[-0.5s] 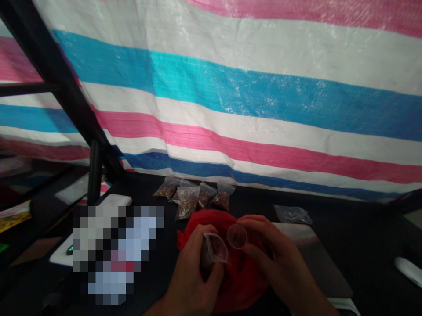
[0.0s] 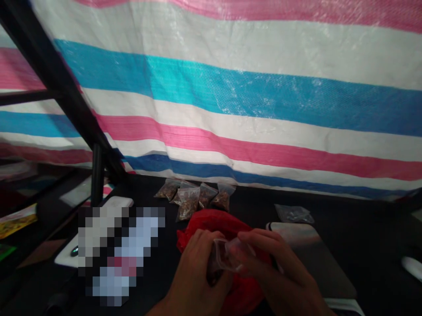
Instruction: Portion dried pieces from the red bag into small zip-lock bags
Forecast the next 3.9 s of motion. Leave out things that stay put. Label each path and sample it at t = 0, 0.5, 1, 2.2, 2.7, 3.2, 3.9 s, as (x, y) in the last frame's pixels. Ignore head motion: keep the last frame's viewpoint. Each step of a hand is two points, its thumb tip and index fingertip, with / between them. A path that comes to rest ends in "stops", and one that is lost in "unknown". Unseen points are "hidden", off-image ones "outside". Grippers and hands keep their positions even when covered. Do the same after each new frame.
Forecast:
small clear plastic cup: (239, 251) (231, 249) hidden (233, 238) (233, 238) hidden hidden
small clear zip-lock bag: (221, 259) (209, 244) (258, 236) (308, 245) (305, 241) (244, 248) (222, 264)
left hand: (225, 264)/(229, 248) (216, 245)/(213, 227) (227, 264)/(221, 230) unknown
right hand: (245, 269)/(233, 251) (233, 256)/(224, 237) (281, 234)/(277, 234) (309, 219)/(296, 213) (306, 261)/(288, 218) (244, 255)/(244, 227) (231, 248)/(231, 257)

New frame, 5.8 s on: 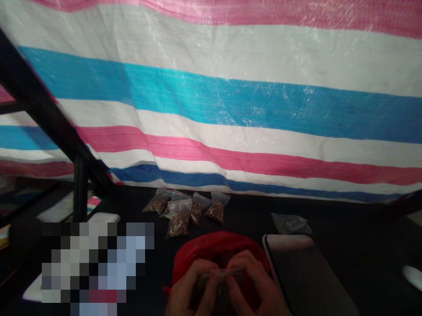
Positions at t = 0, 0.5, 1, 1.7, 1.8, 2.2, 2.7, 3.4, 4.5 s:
small clear zip-lock bag: hidden (225, 290) (221, 295) (223, 299) (223, 299) (233, 206) (241, 220) stops
small clear zip-lock bag: (291, 224) (291, 224) (291, 224) (291, 224) (291, 224) (291, 224) (278, 226) (254, 231) (196, 239)

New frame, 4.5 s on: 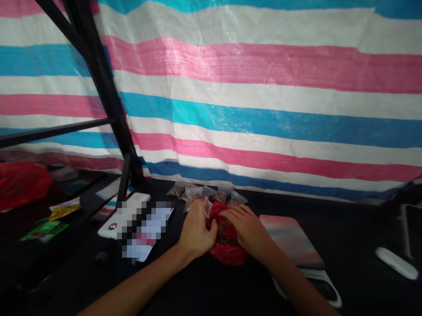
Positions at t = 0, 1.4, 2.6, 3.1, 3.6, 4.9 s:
red plastic bag: (226, 235) (223, 237) (225, 224) (230, 224) stops
small clear zip-lock bag: (206, 209) (200, 205) (193, 203) (194, 216) (193, 209) (198, 213)
left hand: (212, 218)/(212, 211) (213, 219)/(210, 204) (212, 210)/(203, 201) (217, 219)/(197, 212) (210, 212)/(196, 204) (213, 220)/(206, 207)
right hand: (239, 228)/(218, 216) (236, 233)/(225, 221) (244, 228)/(230, 216) (244, 225)/(236, 213) (233, 227)/(231, 219) (236, 230)/(230, 219)

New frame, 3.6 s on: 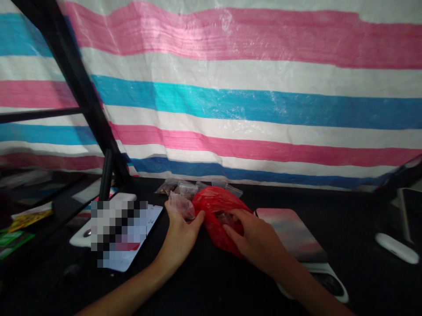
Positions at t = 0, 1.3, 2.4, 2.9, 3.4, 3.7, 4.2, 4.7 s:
red plastic bag: (222, 219) (223, 221) (224, 213) (219, 204) stops
small clear plastic cup: (228, 220) (231, 221) (231, 217) (228, 207) (216, 222) (211, 225) (223, 217) (236, 225)
small clear zip-lock bag: (182, 206) (188, 211) (194, 207) (197, 211) (205, 226) (205, 231) (209, 227) (205, 230)
left hand: (202, 209)/(185, 201) (205, 217)/(197, 204) (210, 215)/(208, 205) (205, 206)/(207, 210) (204, 224)/(213, 216) (212, 231)/(214, 222) (216, 229)/(213, 218) (216, 238)/(211, 227)
right hand: (228, 224)/(226, 216) (232, 227)/(224, 216) (234, 223)/(225, 211) (232, 213)/(225, 201) (220, 229)/(207, 213) (220, 226)/(212, 219) (231, 220)/(221, 215) (246, 232)/(234, 226)

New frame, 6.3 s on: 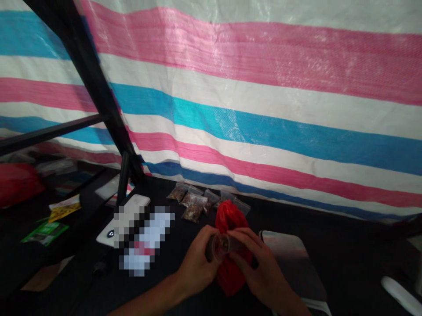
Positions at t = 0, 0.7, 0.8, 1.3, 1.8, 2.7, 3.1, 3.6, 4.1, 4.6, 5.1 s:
small clear plastic cup: (225, 244) (235, 238) (237, 242) hidden hidden (240, 235) (253, 245) (236, 248) (235, 246) (233, 243) (232, 240)
small clear zip-lock bag: (214, 248) (207, 238) (208, 239) (205, 232) (203, 226) (213, 251) (213, 252) (204, 241) (205, 241) (201, 236) (209, 247)
left hand: (224, 251)/(224, 243) (223, 243)/(217, 234) (226, 244)/(217, 237) (219, 239)/(211, 231) (219, 229)/(210, 227) (220, 250)/(220, 252) (218, 256)/(215, 249) (216, 255)/(211, 237) (216, 257)/(212, 239) (212, 250)/(210, 237) (223, 246)/(219, 248)
right hand: (233, 251)/(225, 236) (241, 244)/(233, 234) (243, 248)/(233, 238) (241, 252)/(234, 243) (237, 240)/(233, 233) (245, 241)/(240, 227) (262, 249)/(245, 243) (241, 256)/(230, 246) (240, 256)/(232, 243) (240, 255)/(229, 242) (236, 246)/(231, 233)

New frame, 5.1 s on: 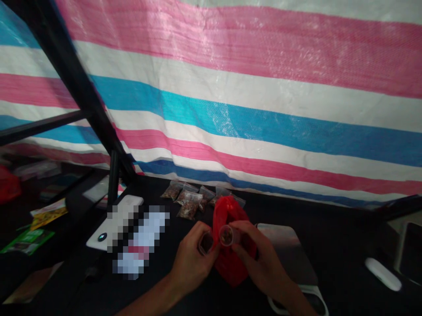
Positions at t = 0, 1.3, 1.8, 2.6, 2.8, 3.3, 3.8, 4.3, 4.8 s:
red plastic bag: (233, 241) (220, 250) (222, 247) (227, 253) (224, 249) (220, 248) (222, 247) stops
small clear plastic cup: (228, 235) hidden (234, 231) (236, 238) (234, 245) (227, 248) (228, 249) (232, 238) (224, 251)
small clear zip-lock bag: (205, 243) (194, 224) (195, 225) (199, 241) (197, 239) (197, 238) (197, 242) (194, 228) (197, 239)
left hand: (219, 242)/(215, 244) (215, 231)/(202, 226) (215, 233)/(202, 223) (218, 247)/(213, 235) (217, 243)/(207, 230) (215, 247)/(205, 230) (210, 249)/(208, 234) (205, 241)/(202, 226) (209, 244)/(207, 233)
right hand: (232, 241)/(227, 229) (239, 231)/(229, 220) (242, 235)/(231, 225) (244, 246)/(232, 236) (242, 254)/(232, 243) (236, 260)/(226, 249) (233, 263)/(225, 249) (242, 250)/(235, 241) (229, 264)/(224, 253)

